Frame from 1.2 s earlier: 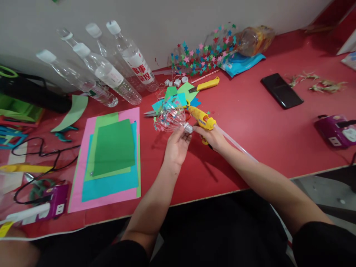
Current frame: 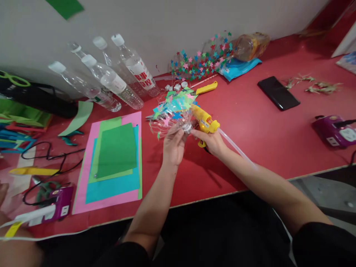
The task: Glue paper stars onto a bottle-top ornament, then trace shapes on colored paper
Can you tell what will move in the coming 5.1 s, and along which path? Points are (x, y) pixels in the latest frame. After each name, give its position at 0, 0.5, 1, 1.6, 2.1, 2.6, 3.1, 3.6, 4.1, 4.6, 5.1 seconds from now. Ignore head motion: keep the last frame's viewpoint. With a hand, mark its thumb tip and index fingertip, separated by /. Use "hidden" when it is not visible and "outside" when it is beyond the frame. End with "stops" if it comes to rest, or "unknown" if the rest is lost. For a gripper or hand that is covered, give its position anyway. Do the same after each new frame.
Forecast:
clear plastic bottle-top ornament with paper stars: (174, 117) (172, 113) (170, 114) (166, 120) (160, 122) (159, 126) (168, 127) (170, 127) (169, 123) (166, 123) (155, 122)
yellow hot glue gun: (205, 120) (203, 123) (195, 128) (193, 132) (206, 117) (195, 137) stops
left hand: (185, 130)/(182, 125) (186, 127)/(185, 126) (184, 126)/(185, 126) (185, 130)/(183, 127) (186, 132)/(175, 124) (185, 135)/(175, 123) (192, 137)/(182, 125) (189, 135)/(183, 131) (190, 133)/(183, 127) (190, 136)/(183, 128) (179, 136)/(174, 124)
right hand: (191, 130)/(192, 125) (189, 133)/(194, 129) (188, 134)/(195, 133) (187, 138)/(194, 134) (198, 126)/(202, 126) (200, 139)/(199, 135) (192, 134)/(193, 136) (194, 134)/(193, 138) (195, 131)/(193, 134) (196, 128)/(196, 133) (191, 143)/(192, 143)

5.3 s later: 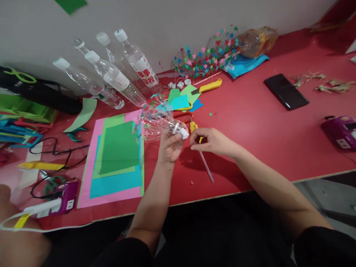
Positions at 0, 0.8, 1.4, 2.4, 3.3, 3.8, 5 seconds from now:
clear plastic bottle-top ornament with paper stars: (159, 121) (170, 120) (172, 121) (167, 117) (175, 124) (172, 109) (158, 116)
yellow hot glue gun: (197, 136) (197, 136) (197, 136) (215, 113) (203, 130) (206, 126) (215, 142)
left hand: (183, 134)/(179, 125) (187, 129)/(187, 125) (189, 128)/(187, 124) (184, 128)/(184, 123) (193, 134)/(192, 130) (192, 129)/(186, 125) (174, 133)/(173, 128)
right hand: (192, 147)/(194, 146) (193, 132)/(194, 131) (192, 134)/(195, 132) (202, 126)/(208, 121) (194, 138)/(204, 134) (193, 135)/(201, 129) (203, 150)/(207, 150)

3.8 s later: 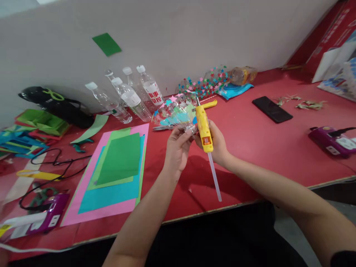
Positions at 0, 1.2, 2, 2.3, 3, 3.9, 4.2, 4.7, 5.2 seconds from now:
clear plastic bottle-top ornament with paper stars: (176, 115) (163, 122) (165, 123) (165, 123) (165, 123) (161, 121) (164, 124) (169, 125) (172, 128)
yellow hot glue gun: (204, 129) (213, 145) (214, 143) (215, 143) (216, 144) (218, 134) (205, 152) (199, 157) (199, 157)
left hand: (192, 130)/(187, 128) (176, 138)/(175, 134) (176, 138)/(174, 137) (176, 137)/(176, 134) (175, 137)/(176, 135) (176, 137)/(172, 135) (176, 136)/(175, 135) (180, 140)/(178, 138) (187, 142)/(183, 139)
right hand: (193, 138)/(200, 133) (202, 152)/(206, 154) (205, 148)/(209, 153) (205, 148)/(205, 153) (206, 150)/(204, 152) (206, 140)/(209, 145) (209, 156)/(206, 151) (190, 147)/(196, 144) (187, 145)/(194, 144)

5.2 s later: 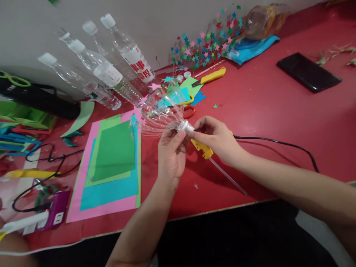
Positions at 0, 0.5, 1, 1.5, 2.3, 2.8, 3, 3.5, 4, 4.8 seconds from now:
clear plastic bottle-top ornament with paper stars: (162, 111) (166, 111) (166, 112) (167, 113) (167, 116) (169, 115) (169, 116) (171, 117) (166, 118) (165, 121)
left hand: (186, 130)/(180, 126) (188, 131)/(182, 125) (190, 130)/(184, 124) (190, 131)/(185, 125) (191, 130)/(187, 127) (193, 131)/(190, 129) (194, 132)/(191, 129) (194, 131)/(190, 126) (187, 129)/(186, 127) (190, 132)/(187, 128)
right hand: (187, 134)/(197, 131) (191, 130)/(198, 132) (193, 129)/(199, 131) (194, 128)/(201, 129) (194, 128)/(200, 131) (196, 128)/(203, 131) (197, 128)/(203, 132) (195, 128)/(201, 129) (196, 135)/(194, 135) (198, 132)/(198, 132)

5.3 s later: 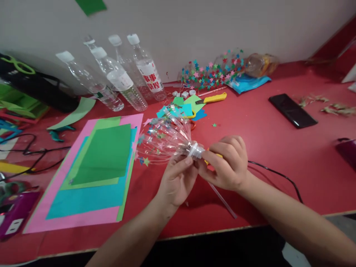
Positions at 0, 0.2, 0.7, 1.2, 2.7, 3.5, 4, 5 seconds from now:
clear plastic bottle-top ornament with paper stars: (168, 140) (165, 138) (162, 145) (167, 135) (174, 132) (177, 126) (178, 123) (206, 131)
left hand: (195, 156)/(191, 150) (194, 158)/(190, 148) (194, 160)/(183, 142) (194, 155)/(183, 141) (197, 148)/(195, 141) (198, 149)/(193, 143) (198, 148)/(191, 142) (190, 158)/(193, 146)
right hand: (201, 158)/(199, 160) (201, 159)/(199, 165) (200, 157)/(204, 155) (197, 154)/(203, 151) (200, 146)/(201, 148) (200, 146)/(200, 149) (200, 146)/(200, 148) (195, 151)/(193, 148)

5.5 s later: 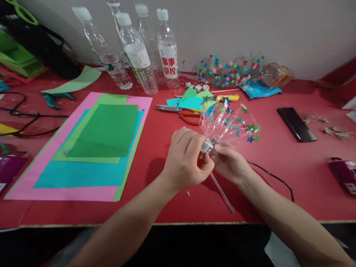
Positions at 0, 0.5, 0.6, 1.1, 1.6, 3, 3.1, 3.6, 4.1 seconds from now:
clear plastic bottle-top ornament with paper stars: (225, 126) (221, 120) (213, 112) (205, 110) (231, 110) (233, 123) (234, 121) (228, 117) (221, 133)
left hand: (203, 154)/(212, 143) (197, 142)/(199, 132) (188, 134)/(190, 129) (186, 132)/(191, 130) (213, 132)/(213, 125) (208, 142)/(213, 131) (209, 142)/(214, 131) (203, 129)/(204, 120) (196, 140)/(198, 132)
right hand: (211, 145)/(208, 149) (213, 146)/(206, 139) (211, 149)/(204, 138) (213, 142)/(212, 139) (222, 133)/(227, 133) (218, 137)/(215, 134) (219, 138)/(216, 134) (249, 125)/(251, 116) (247, 131)/(235, 137)

